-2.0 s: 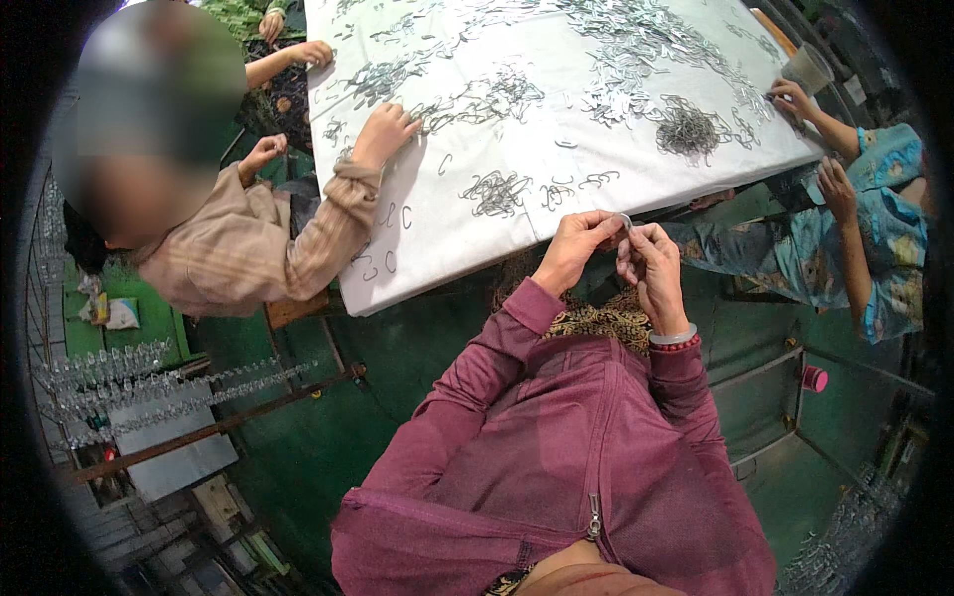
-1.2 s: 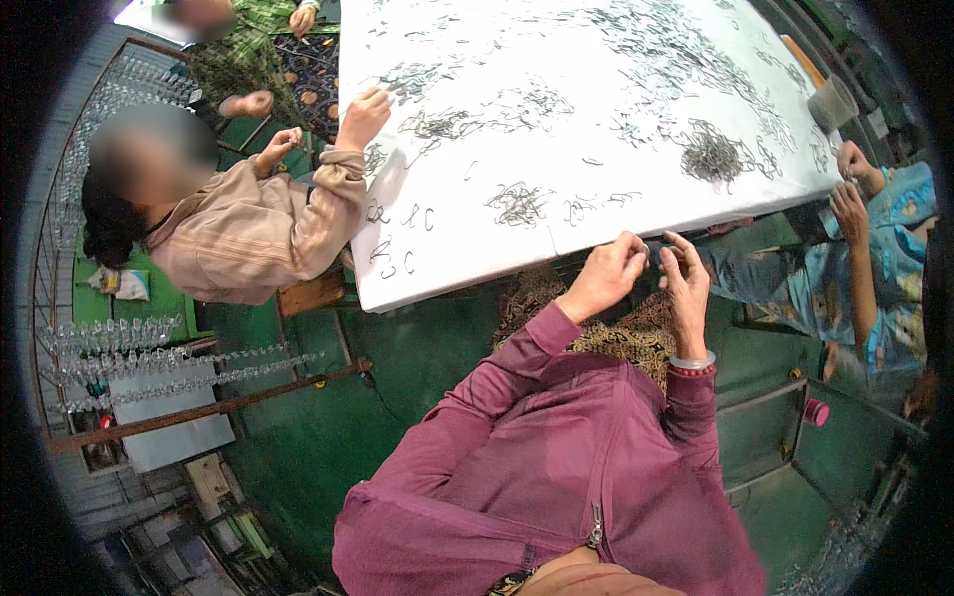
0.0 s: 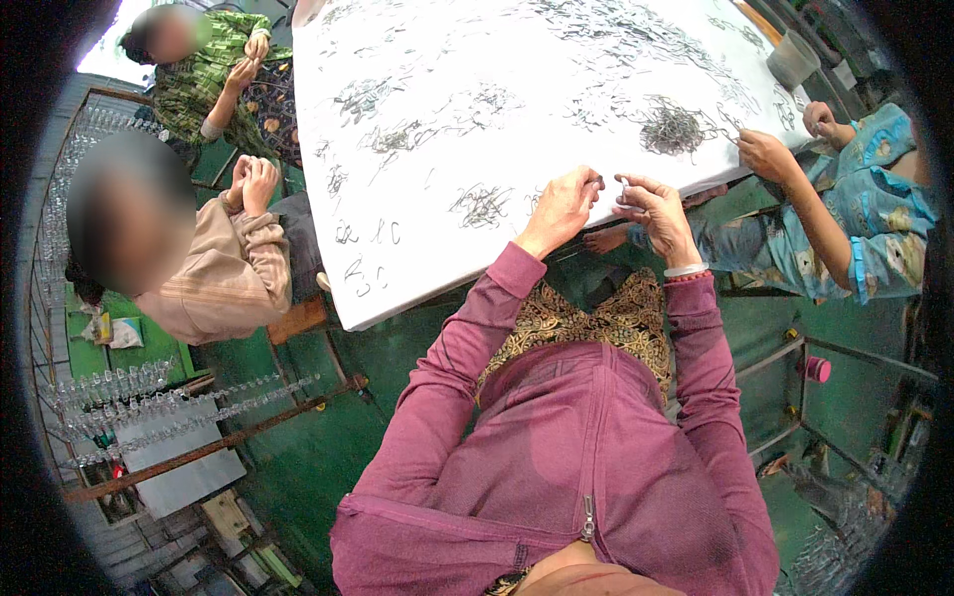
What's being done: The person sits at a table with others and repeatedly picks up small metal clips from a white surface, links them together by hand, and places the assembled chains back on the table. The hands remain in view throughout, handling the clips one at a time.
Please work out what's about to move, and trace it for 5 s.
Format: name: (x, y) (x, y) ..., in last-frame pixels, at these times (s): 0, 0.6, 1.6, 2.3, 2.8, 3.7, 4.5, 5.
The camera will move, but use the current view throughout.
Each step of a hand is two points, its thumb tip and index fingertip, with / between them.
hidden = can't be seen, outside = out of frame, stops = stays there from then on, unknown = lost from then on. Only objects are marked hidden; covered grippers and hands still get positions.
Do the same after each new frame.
small bunch of metal clips: (622, 186) (610, 198) (612, 199) (616, 202) (623, 198) (584, 177) (502, 194) (431, 218)
left hand: (594, 185)/(597, 183) (593, 198)/(589, 197) (596, 201)/(594, 198) (599, 205)/(596, 204) (610, 201)/(605, 199) (574, 172)/(572, 169) (450, 171)/(444, 167) (408, 179)/(413, 191)
right hand: (626, 190)/(618, 177) (613, 195)/(609, 188) (613, 193)/(609, 192) (616, 195)/(610, 192) (619, 192)/(617, 194) (593, 175)/(600, 153) (499, 189)/(490, 186) (427, 216)/(421, 207)

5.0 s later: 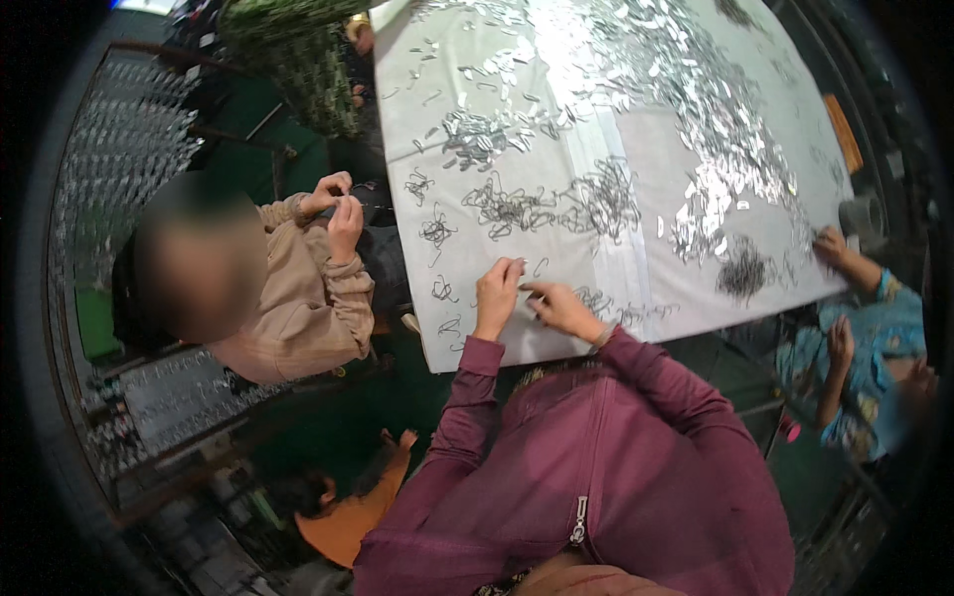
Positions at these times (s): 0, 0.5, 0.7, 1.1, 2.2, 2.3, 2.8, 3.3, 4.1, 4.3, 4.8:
small bunch of metal clips: (532, 302) (637, 308) (647, 310) (684, 309) (697, 280) (693, 280) (660, 274) (666, 288) (690, 263) (691, 260) (711, 252)
left hand: (519, 263)/(519, 270) (634, 297)/(628, 290) (610, 223)/(601, 220) (583, 212)/(581, 207) (692, 284)/(693, 279) (687, 284)/(689, 281) (656, 269)/(655, 268) (662, 292)/(662, 288) (669, 280)/(666, 273) (665, 270)/(666, 258) (577, 217)/(576, 212)
right hand: (530, 302)/(523, 286) (639, 307)/(633, 303) (648, 311)/(641, 308) (688, 311)/(684, 306) (700, 283)/(702, 268) (696, 287)/(696, 273) (684, 277)/(688, 254) (688, 247)/(685, 229) (697, 268)/(701, 251) (698, 264)/(702, 251) (713, 256)/(718, 245)

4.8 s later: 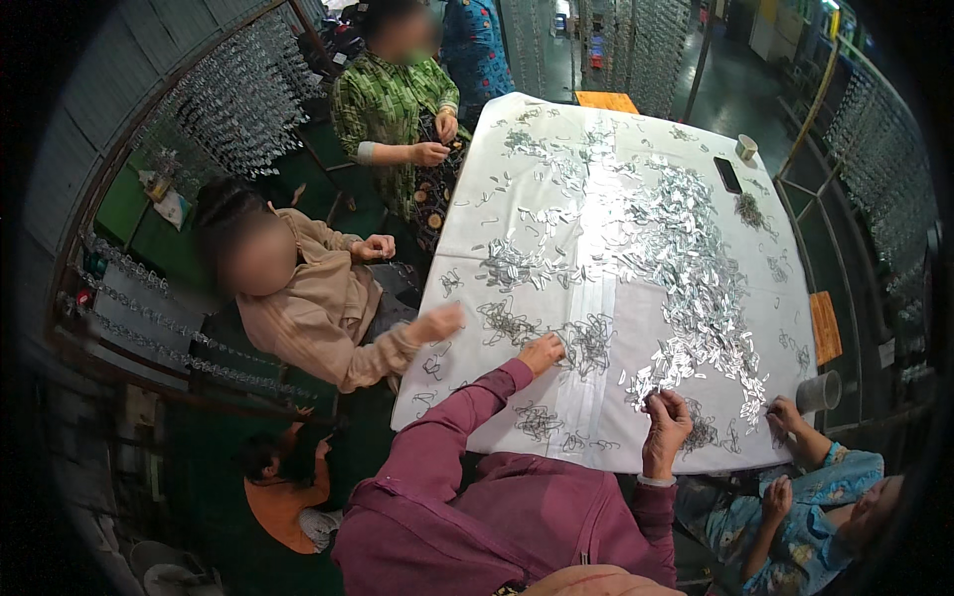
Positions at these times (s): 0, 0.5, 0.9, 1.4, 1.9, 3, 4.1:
small bunch of metal clips: (654, 395) (643, 394) (643, 395) (643, 397) (649, 388) (672, 373) (707, 388)
curved wire clip: (563, 347) (640, 368) (643, 388) hidden hidden hidden hidden
left hand: (559, 356)/(560, 352) (631, 373)/(634, 367) (639, 391)/(637, 387) (630, 379)/(628, 371) (629, 382)/(628, 375) (654, 389)/(650, 383) (597, 361)/(596, 360)
right hand: (656, 398)/(662, 390) (643, 398)/(648, 388) (642, 401)/(647, 390) (637, 403)/(644, 398) (649, 395)/(649, 389) (678, 374)/(684, 361) (716, 390)/(721, 375)

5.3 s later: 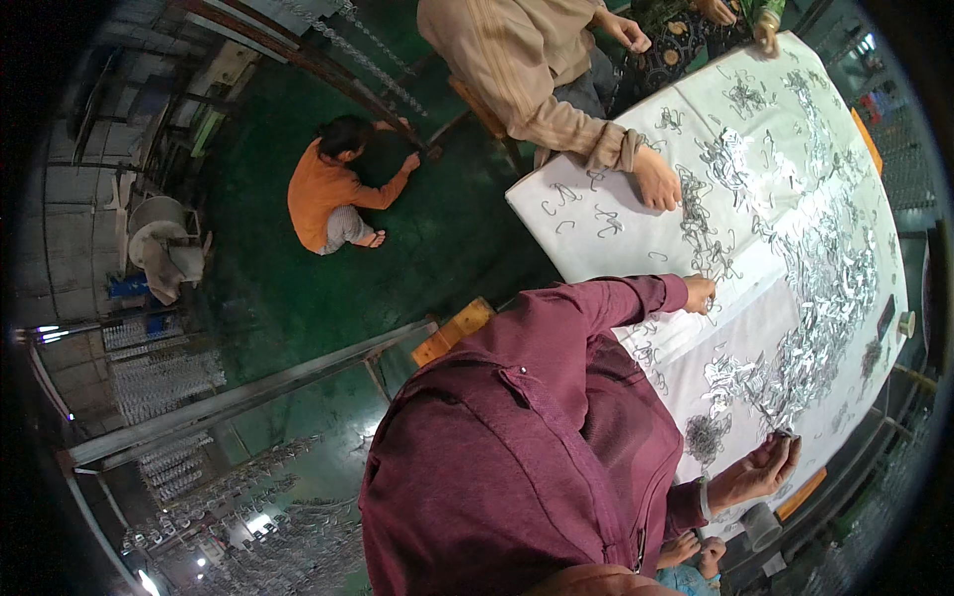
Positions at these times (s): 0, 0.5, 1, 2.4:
small bunch of metal clips: (781, 435) (782, 431) (776, 437) (723, 369)
left hand: (701, 313)/(707, 299) (699, 299)/(699, 297) (721, 301)/(727, 299) (763, 386)/(770, 384)
right hand: (785, 448)/(796, 438) (786, 443)/(798, 435) (778, 446)/(789, 438) (709, 382)/(719, 371)

